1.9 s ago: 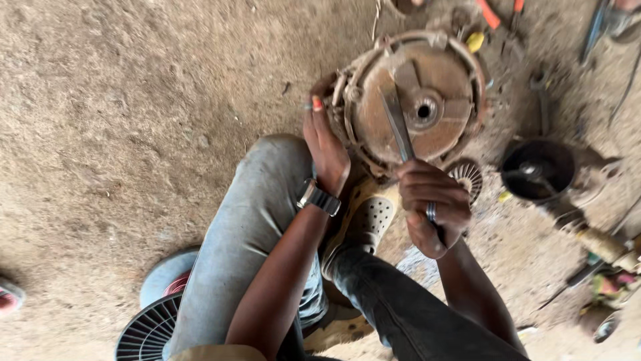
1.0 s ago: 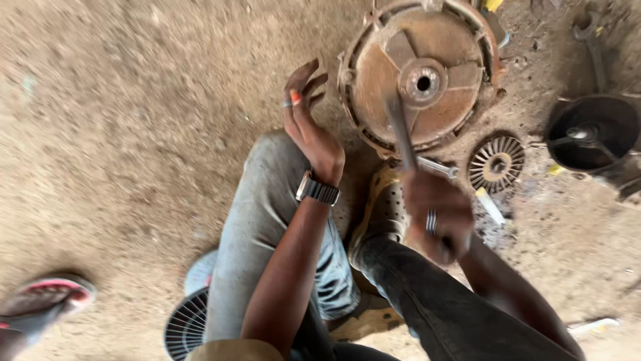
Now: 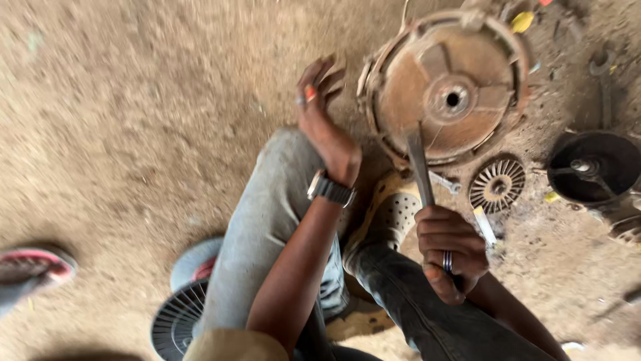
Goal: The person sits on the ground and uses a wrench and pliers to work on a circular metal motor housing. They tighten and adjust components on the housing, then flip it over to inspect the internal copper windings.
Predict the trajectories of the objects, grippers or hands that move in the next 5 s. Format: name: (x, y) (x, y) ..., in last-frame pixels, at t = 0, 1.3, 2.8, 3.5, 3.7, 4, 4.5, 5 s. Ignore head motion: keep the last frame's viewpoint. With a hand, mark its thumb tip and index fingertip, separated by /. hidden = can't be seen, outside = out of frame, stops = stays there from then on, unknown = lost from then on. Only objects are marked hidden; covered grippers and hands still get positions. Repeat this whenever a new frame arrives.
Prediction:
flat steel chisel: (422, 172) (413, 166) (432, 133) (417, 152) (422, 157) (423, 167) (423, 162) (430, 160)
left hand: (308, 92)/(321, 60) (303, 91)/(314, 60) (304, 86)/(322, 61) (314, 77)/(323, 58) (331, 76)/(333, 58) (322, 75)/(321, 53) (315, 77)/(318, 55) (309, 76)/(316, 58)
right hand: (427, 251)/(433, 262) (420, 242)/(425, 252) (428, 205)/(420, 211) (420, 236)/(430, 240) (440, 237)/(438, 245) (442, 238)/(437, 241) (439, 242)/(434, 238) (443, 236)/(438, 236)

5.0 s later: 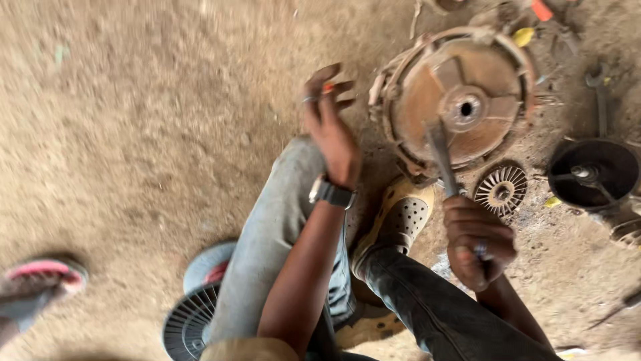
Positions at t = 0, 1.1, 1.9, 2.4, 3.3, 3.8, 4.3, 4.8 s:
flat steel chisel: (444, 165) (421, 194) (453, 121) (411, 182) (414, 182) (412, 176) (395, 144) (402, 175)
left hand: (327, 87)/(333, 70) (344, 95)/(342, 76) (358, 96)/(365, 78) (346, 96)/(367, 75) (346, 92)/(363, 72) (347, 93)/(357, 74) (321, 94)/(337, 73) (317, 93)/(329, 68)
right hand: (458, 236)/(452, 237) (418, 280)/(437, 280) (417, 220)/(428, 227) (395, 270)/(408, 263) (407, 272)/(426, 268) (400, 256)/(416, 255) (367, 241)/(382, 241) (388, 245)/(406, 247)

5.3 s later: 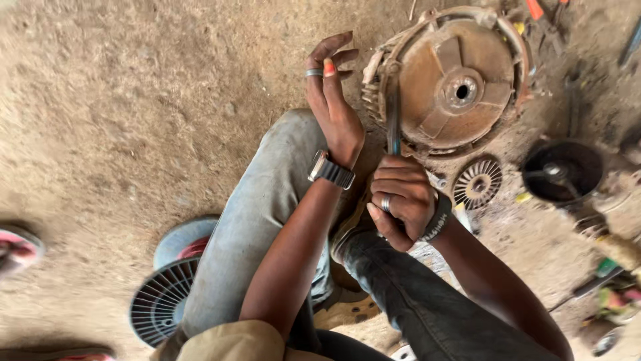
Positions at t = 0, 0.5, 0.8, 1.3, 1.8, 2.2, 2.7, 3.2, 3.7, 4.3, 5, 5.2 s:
flat steel chisel: (393, 118) (402, 153) (419, 114) (410, 128) (425, 175) (433, 199) stops
double open-ended wrench: (436, 178) (436, 178) (436, 178) (436, 178) (436, 178) (438, 179) (443, 189) (430, 154) (429, 149) (435, 186) (409, 231) (409, 231)
left hand: (323, 63)/(338, 42) (327, 64)/(339, 40) (334, 68)/(347, 47) (323, 62)/(338, 42) (334, 74)/(347, 52) (333, 75)/(348, 54) (337, 74)/(350, 56) (320, 79)/(335, 63) (324, 81)/(338, 63) (317, 80)/(333, 62) (326, 78)/(333, 62) (316, 80)/(330, 60)
right hand: (372, 217)/(382, 217) (394, 229)/(407, 234) (402, 203)/(410, 213) (400, 189)/(397, 185) (483, 233)/(483, 231) (430, 180)/(441, 167) (454, 198)/(449, 198) (445, 202)/(448, 187) (441, 200)/(445, 188) (445, 215)/(442, 214) (473, 171)/(492, 168) (477, 169)/(489, 167)

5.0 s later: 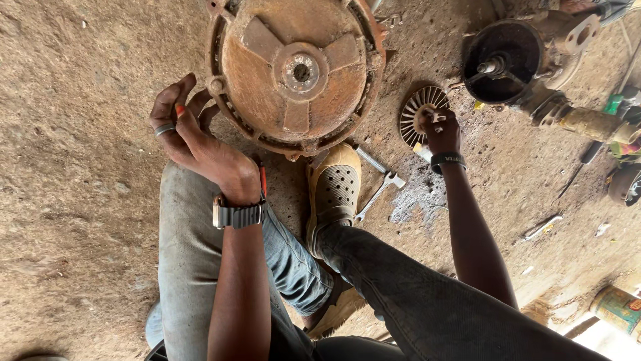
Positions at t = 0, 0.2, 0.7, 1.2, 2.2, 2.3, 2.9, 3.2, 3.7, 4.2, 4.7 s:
double open-ended wrench: (378, 196) (378, 196) (378, 196) (378, 196) (378, 196) (378, 196) (376, 197) (376, 211) (454, 147) (449, 111) (393, 100)
small round finned impeller: (423, 113) (422, 115) (419, 129) (401, 117) (414, 98) (416, 98) (407, 113) stops
left hand: (176, 110)/(175, 88) (167, 118)/(169, 88) (166, 119)/(167, 89) (170, 117)/(172, 87) (166, 117)/(169, 89) (166, 117)/(168, 88) (170, 115)/(172, 88) (181, 107)/(185, 85) (182, 104)/(186, 83) (188, 99)/(191, 81) (191, 96)/(192, 79)
right hand: (411, 103)/(431, 89) (415, 99)/(427, 90) (414, 118)/(422, 111) (403, 116)/(429, 109) (426, 104)/(436, 107) (423, 108)/(431, 110) (369, 173)/(382, 158) (379, 201)/(382, 200) (500, 156)/(477, 153) (592, 102)/(532, 105) (441, 122)/(464, 116)

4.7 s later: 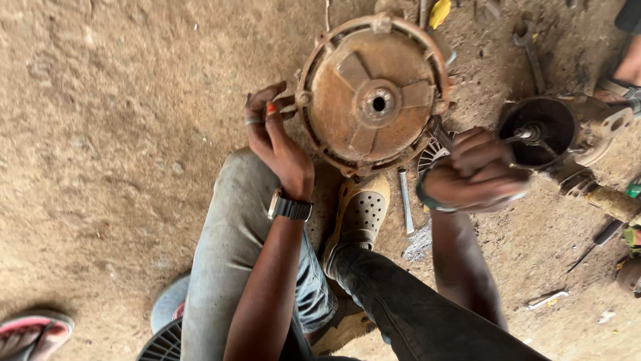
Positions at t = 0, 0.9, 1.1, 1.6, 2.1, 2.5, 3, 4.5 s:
double open-ended wrench: (451, 145) (491, 197) (446, 205) (355, 155) (364, 138) (394, 165) (408, 207) (292, 149)
orange-handled pliers: (307, 190) (307, 190) (307, 190) hidden hidden hidden hidden (461, 252)
left hand: (267, 106)/(272, 92) (417, 198)/(412, 187) (412, 204)/(426, 204) (354, 150)/(367, 145) (348, 137)/(348, 111) (382, 166)/(381, 158) (391, 207)/(407, 200) (282, 165)/(295, 139)
right hand: (485, 173)/(511, 172) (622, 248)/(554, 236) (498, 233)/(486, 230) (388, 208)/(404, 203) (402, 208)/(406, 208) (407, 212)/(412, 195) (417, 210)/(402, 217) (465, 270)/(463, 252)

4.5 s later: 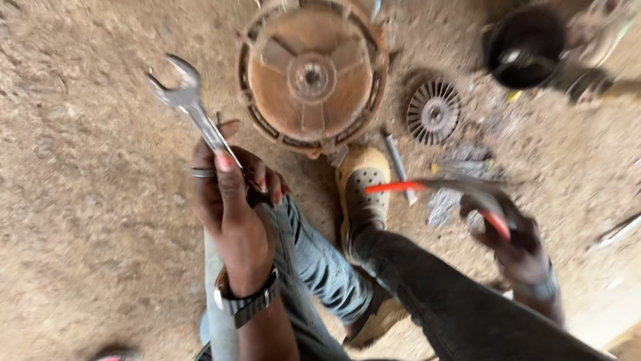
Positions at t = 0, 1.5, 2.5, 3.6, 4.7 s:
double open-ended wrench: (212, 135) (282, 119) (329, 96) (358, 104) (353, 125)
orange-handled pliers: (456, 194) (365, 192) (353, 178) (383, 149) (388, 152)
left hand: (228, 157)/(239, 130) (265, 151)/(267, 141) (301, 151)/(291, 124) (324, 161)/(326, 121) (340, 158)/(352, 183)
right hand: (482, 214)/(476, 196) (415, 255)/(363, 186) (373, 238)/(351, 178) (387, 187)/(394, 175) (397, 171)/(400, 155)

